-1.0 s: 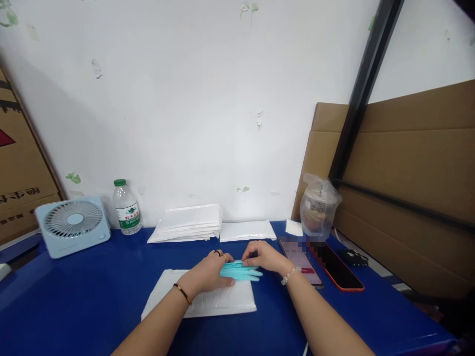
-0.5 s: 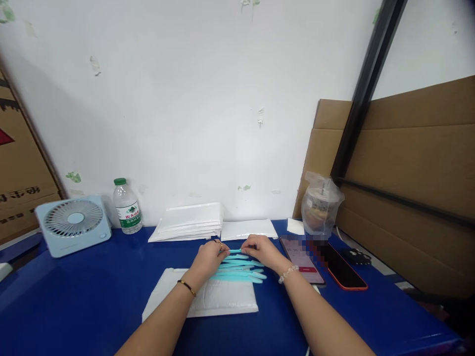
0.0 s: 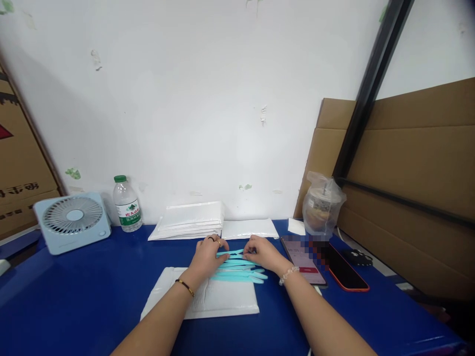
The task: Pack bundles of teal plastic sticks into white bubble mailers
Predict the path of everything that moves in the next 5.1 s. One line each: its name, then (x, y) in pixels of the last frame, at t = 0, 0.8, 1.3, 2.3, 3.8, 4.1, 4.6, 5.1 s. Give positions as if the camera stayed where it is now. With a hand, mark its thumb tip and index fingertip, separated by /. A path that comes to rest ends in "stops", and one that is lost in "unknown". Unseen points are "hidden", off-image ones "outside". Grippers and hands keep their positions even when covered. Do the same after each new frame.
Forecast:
left hand: (227, 254)/(228, 250) (234, 258)/(232, 260) (229, 257)/(227, 255) (229, 256)/(226, 253) (228, 256)/(224, 256) (236, 275)/(232, 275) (236, 285)/(231, 276) (226, 252)/(223, 255)
right hand: (245, 256)/(245, 255) (256, 265)/(258, 263) (251, 261)/(251, 260) (251, 256)/(251, 256) (257, 261)/(257, 258) (262, 280)/(261, 276) (259, 285)/(260, 279) (255, 247)/(258, 248)

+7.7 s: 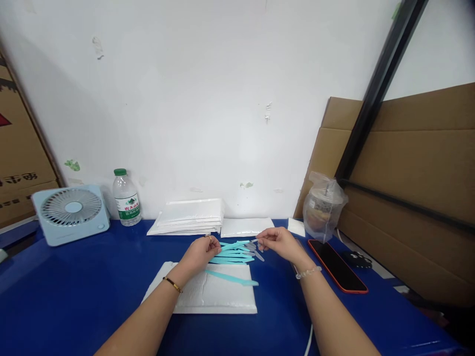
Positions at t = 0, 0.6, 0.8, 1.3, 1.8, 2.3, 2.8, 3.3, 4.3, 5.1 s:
left hand: (221, 248)/(218, 252) (223, 249)/(219, 252) (224, 253)/(221, 257) (223, 284)/(222, 283) (217, 262)/(218, 263) (217, 255)/(216, 257) (224, 262)/(221, 265) (219, 256)/(219, 259) (220, 245)/(217, 254) (222, 244)/(220, 251)
right hand: (258, 241)/(257, 240) (256, 242)/(255, 239) (251, 251)/(250, 248) (261, 256)/(260, 256) (260, 248)/(259, 250) (253, 246)/(254, 246) (247, 256)/(249, 261) (253, 254)/(251, 257) (259, 233)/(260, 241) (258, 231)/(261, 239)

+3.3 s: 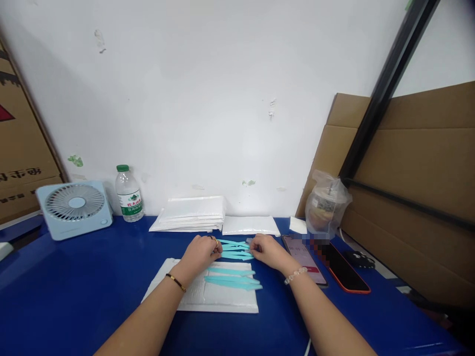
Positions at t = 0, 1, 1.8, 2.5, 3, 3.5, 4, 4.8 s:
left hand: (220, 253)/(221, 256) (222, 243)/(219, 251) (224, 241)/(221, 249) (223, 240)/(222, 247) (223, 244)/(222, 251) (224, 250)/(226, 249) (222, 252)/(223, 256) (220, 246)/(224, 239)
right hand: (254, 251)/(252, 254) (260, 231)/(262, 239) (260, 229)/(262, 237) (259, 229)/(262, 238) (254, 234)/(257, 242) (262, 246)/(266, 248) (258, 256)/(258, 255) (256, 244)/(252, 242)

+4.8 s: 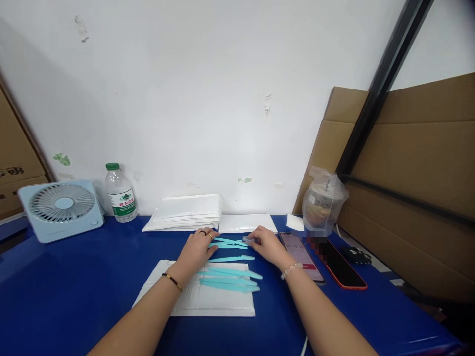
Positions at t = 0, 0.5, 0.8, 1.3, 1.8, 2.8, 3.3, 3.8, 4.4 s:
left hand: (216, 245)/(220, 238) (215, 243)/(220, 234) (214, 244)/(215, 246) (214, 240)/(215, 241) (214, 239)/(216, 239) (217, 248)/(217, 250) (220, 245)/(224, 242) (227, 254)/(227, 242) (215, 249)/(222, 250)
right hand: (252, 242)/(248, 241) (255, 247)/(252, 247) (255, 249)/(254, 249) (256, 248)/(254, 247) (254, 247)/(252, 246) (249, 250)/(249, 250) (252, 238)/(247, 239) (242, 248)/(239, 245) (241, 263)/(233, 243)

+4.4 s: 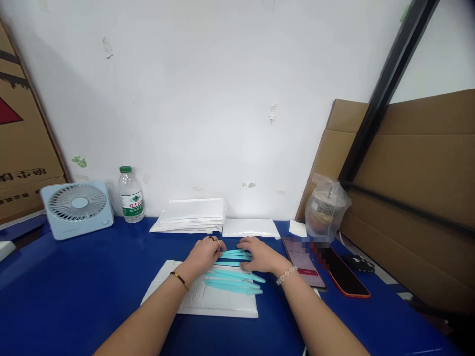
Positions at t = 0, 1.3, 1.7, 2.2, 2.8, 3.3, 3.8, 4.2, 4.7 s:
white bubble mailer: (202, 292) (202, 292) (202, 292) (202, 292) (208, 298) (211, 285) (241, 304) (253, 326) (256, 322)
bundle of teal plastic sticks: (234, 273) (234, 281) (240, 254) (256, 318) (239, 265) outside (426, 268) (288, 266) hidden
left hand: (219, 252)/(226, 252) (225, 289)/(228, 277) (245, 261)/(243, 264) (271, 351)/(248, 326) (192, 314)/(182, 300) (209, 273)/(230, 263) (249, 337)/(257, 275) (257, 343)/(270, 284) (242, 283)/(248, 264)
right hand: (244, 267)/(236, 247) (242, 294)/(237, 278) (231, 268)/(231, 244) (260, 340)/(223, 316) (239, 291)/(245, 281) outside (376, 212)/(348, 258) (251, 262)/(246, 250) (267, 230)/(252, 221)

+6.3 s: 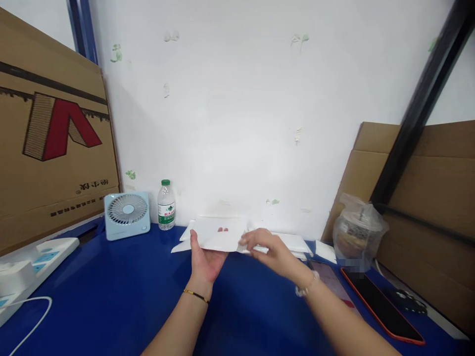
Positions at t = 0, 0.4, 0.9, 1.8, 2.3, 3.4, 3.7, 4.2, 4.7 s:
white bubble mailer: (217, 234) (237, 233) (254, 229) (207, 278) (211, 270) stops
bundle of teal plastic sticks: hidden hidden (273, 279) (269, 296) (277, 304) stops
left hand: (198, 229)/(212, 226) (251, 232)/(242, 218) (262, 230)/(255, 216) (232, 294)/(225, 253) (281, 285)/(274, 273) (266, 280)/(262, 283) (267, 276)/(262, 272) (266, 274)/(261, 278) (266, 283)/(263, 283)
right hand: (251, 250)/(249, 251) (276, 253)/(261, 251) (268, 254)/(266, 264) (275, 267)/(281, 283) (292, 264)/(288, 265) (290, 284)/(290, 283) (293, 279)/(293, 277) (293, 280)/(295, 279) (294, 289)/(296, 289)

